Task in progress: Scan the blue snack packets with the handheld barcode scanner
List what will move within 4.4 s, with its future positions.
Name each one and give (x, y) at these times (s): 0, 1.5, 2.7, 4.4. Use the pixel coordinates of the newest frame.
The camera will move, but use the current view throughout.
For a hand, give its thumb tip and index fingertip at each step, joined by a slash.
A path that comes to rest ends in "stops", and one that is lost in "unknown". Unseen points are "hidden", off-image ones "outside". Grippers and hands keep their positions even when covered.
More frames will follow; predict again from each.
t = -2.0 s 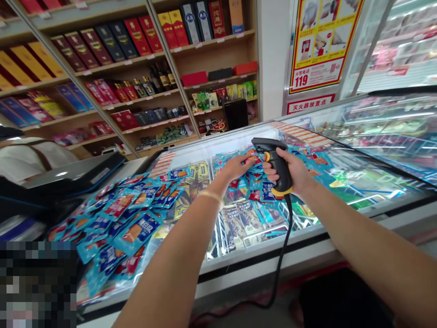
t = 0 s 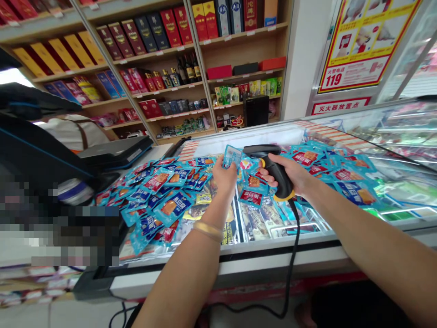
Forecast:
black and yellow barcode scanner: (274, 169) (204, 181) (284, 157) (259, 171)
blue snack packet: (232, 158) (179, 177) hidden hidden
blue snack packet: hidden hidden (263, 175) (199, 148)
left hand: (234, 164)/(231, 156) (164, 174)/(169, 173) (258, 181)/(265, 173) (196, 153)/(201, 150)
right hand: (265, 156)/(265, 165) (197, 168)/(194, 177) (280, 142)/(274, 149) (250, 158)/(248, 167)

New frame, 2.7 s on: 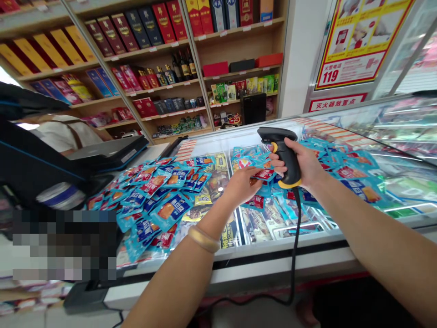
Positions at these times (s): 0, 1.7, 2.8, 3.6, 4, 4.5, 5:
black and yellow barcode scanner: (286, 155) (260, 170) (280, 160) (280, 163) (275, 171) (273, 175) (272, 173)
blue snack packet: (264, 174) (197, 148) hidden hidden hidden hidden hidden
blue snack packet: hidden hidden (258, 181) (227, 164) stops
left hand: (259, 181)/(265, 172) (193, 153)/(199, 149) (260, 191)/(252, 163) (226, 163)/(227, 165) unknown
right hand: (281, 139)/(276, 147) (251, 157)/(249, 166) (275, 145)/(265, 157) (274, 144)/(268, 157) (266, 156)/(264, 165) (262, 162)/(259, 170) (262, 161)/(261, 171)

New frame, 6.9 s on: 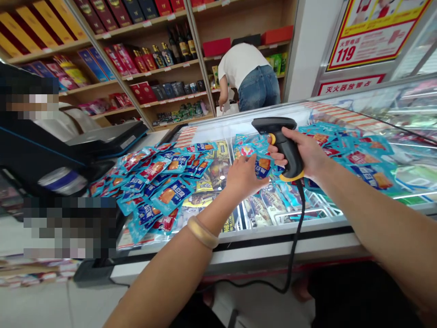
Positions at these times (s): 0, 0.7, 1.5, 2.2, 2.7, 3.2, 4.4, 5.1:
black and yellow barcode scanner: (285, 146) (284, 151) (281, 153) (219, 163) (272, 145) (283, 145) (270, 154) (220, 164)
blue snack packet: (263, 168) (227, 148) (228, 147) hidden hidden hidden hidden hidden
blue snack packet with red label: (248, 187) (248, 187) (248, 187) (248, 187) (248, 187) (231, 155) hidden hidden
left hand: (268, 179)/(255, 157) (220, 148)/(233, 147) (221, 146)/(232, 145) (181, 164)/(180, 155) (255, 174)/(237, 158) (244, 159)/(240, 153) unknown
right hand: (277, 128)/(273, 138) (275, 134)/(272, 144) (272, 137)/(269, 148) (211, 147)/(208, 156) (265, 129)/(260, 137) (276, 128)/(269, 137) (263, 138)/(258, 147) (212, 149)/(208, 158)

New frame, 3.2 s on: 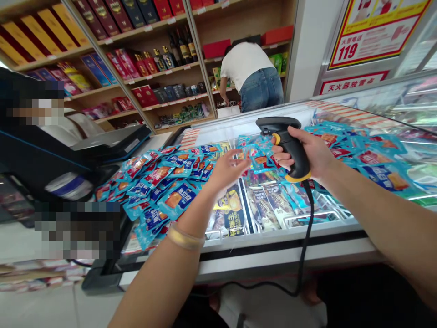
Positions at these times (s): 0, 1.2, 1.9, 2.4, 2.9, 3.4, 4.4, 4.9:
black and yellow barcode scanner: (291, 146) (278, 155) (226, 166) (293, 145) (296, 145) (292, 151) (287, 157) (228, 168)
blue snack packet: (262, 162) (262, 162) (262, 162) (262, 162) (259, 164) (234, 147) (222, 139) hidden
right hand: (283, 128)/(277, 138) (270, 139)/(265, 148) (218, 151)/(215, 161) (286, 128)/(280, 137) (290, 128)/(284, 137) (284, 133)/(279, 144) (277, 141)/(273, 150) (220, 153)/(216, 164)

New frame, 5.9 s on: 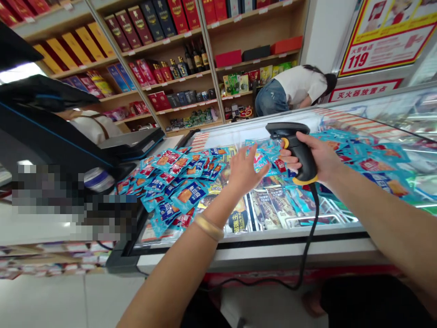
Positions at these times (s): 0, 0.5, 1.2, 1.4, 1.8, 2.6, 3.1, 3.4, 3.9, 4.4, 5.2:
black and yellow barcode scanner: (298, 150) (321, 144) (306, 156) (304, 159) (302, 160) (254, 161) (239, 166) (277, 154) (310, 148) (305, 155) (302, 157)
blue snack packet: hidden (292, 172) (248, 154) (249, 152) (248, 152) (190, 144) hidden hidden hidden hidden hidden
blue snack packet: hidden hidden (279, 165) (279, 165) (279, 165) hidden hidden hidden (282, 164) (247, 148) (252, 146)
left hand: (268, 165)/(257, 145) (299, 185)/(294, 154) (241, 148)/(248, 151) (243, 150)/(242, 151) (244, 150)/(241, 151) (194, 151)/(194, 138) (199, 161)/(193, 149) (249, 164)/(242, 147) (280, 173)/(279, 161) (248, 145)/(251, 152) (255, 150)/(244, 152)
right hand: (292, 134)/(285, 142) (316, 123)/(306, 135) (298, 138)/(294, 147) (294, 143)/(292, 152) (293, 144)/(289, 154) (245, 146)/(243, 155) (232, 153)/(228, 162) (269, 138)/(264, 148) (302, 130)/(295, 140) (296, 138)/(292, 148) (294, 140)/(288, 148)

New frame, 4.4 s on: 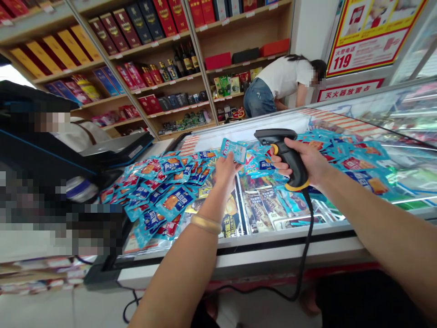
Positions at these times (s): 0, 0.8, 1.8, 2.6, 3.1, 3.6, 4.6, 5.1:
black and yellow barcode scanner: (290, 157) (288, 158) (274, 160) (233, 164) (312, 145) (308, 147) (299, 160) (246, 173)
blue snack packet: (233, 151) (237, 150) (215, 143) hidden hidden hidden hidden hidden
blue snack packet: hidden hidden hidden hidden (291, 176) (248, 155) (234, 150) hidden
left hand: (236, 148)/(239, 155) (242, 153)/(232, 156) (216, 150)/(220, 145) (194, 167)/(189, 150) (295, 189)/(285, 160) (248, 152)/(250, 154) (233, 150)/(239, 149) (177, 175)/(185, 161)
right hand: (280, 140)/(277, 150) (279, 142)/(274, 150) (266, 143)/(262, 153) (226, 151)/(222, 160) (304, 129)/(296, 138) (302, 130)/(294, 138) (287, 146)/(286, 156) (234, 159)/(232, 170)

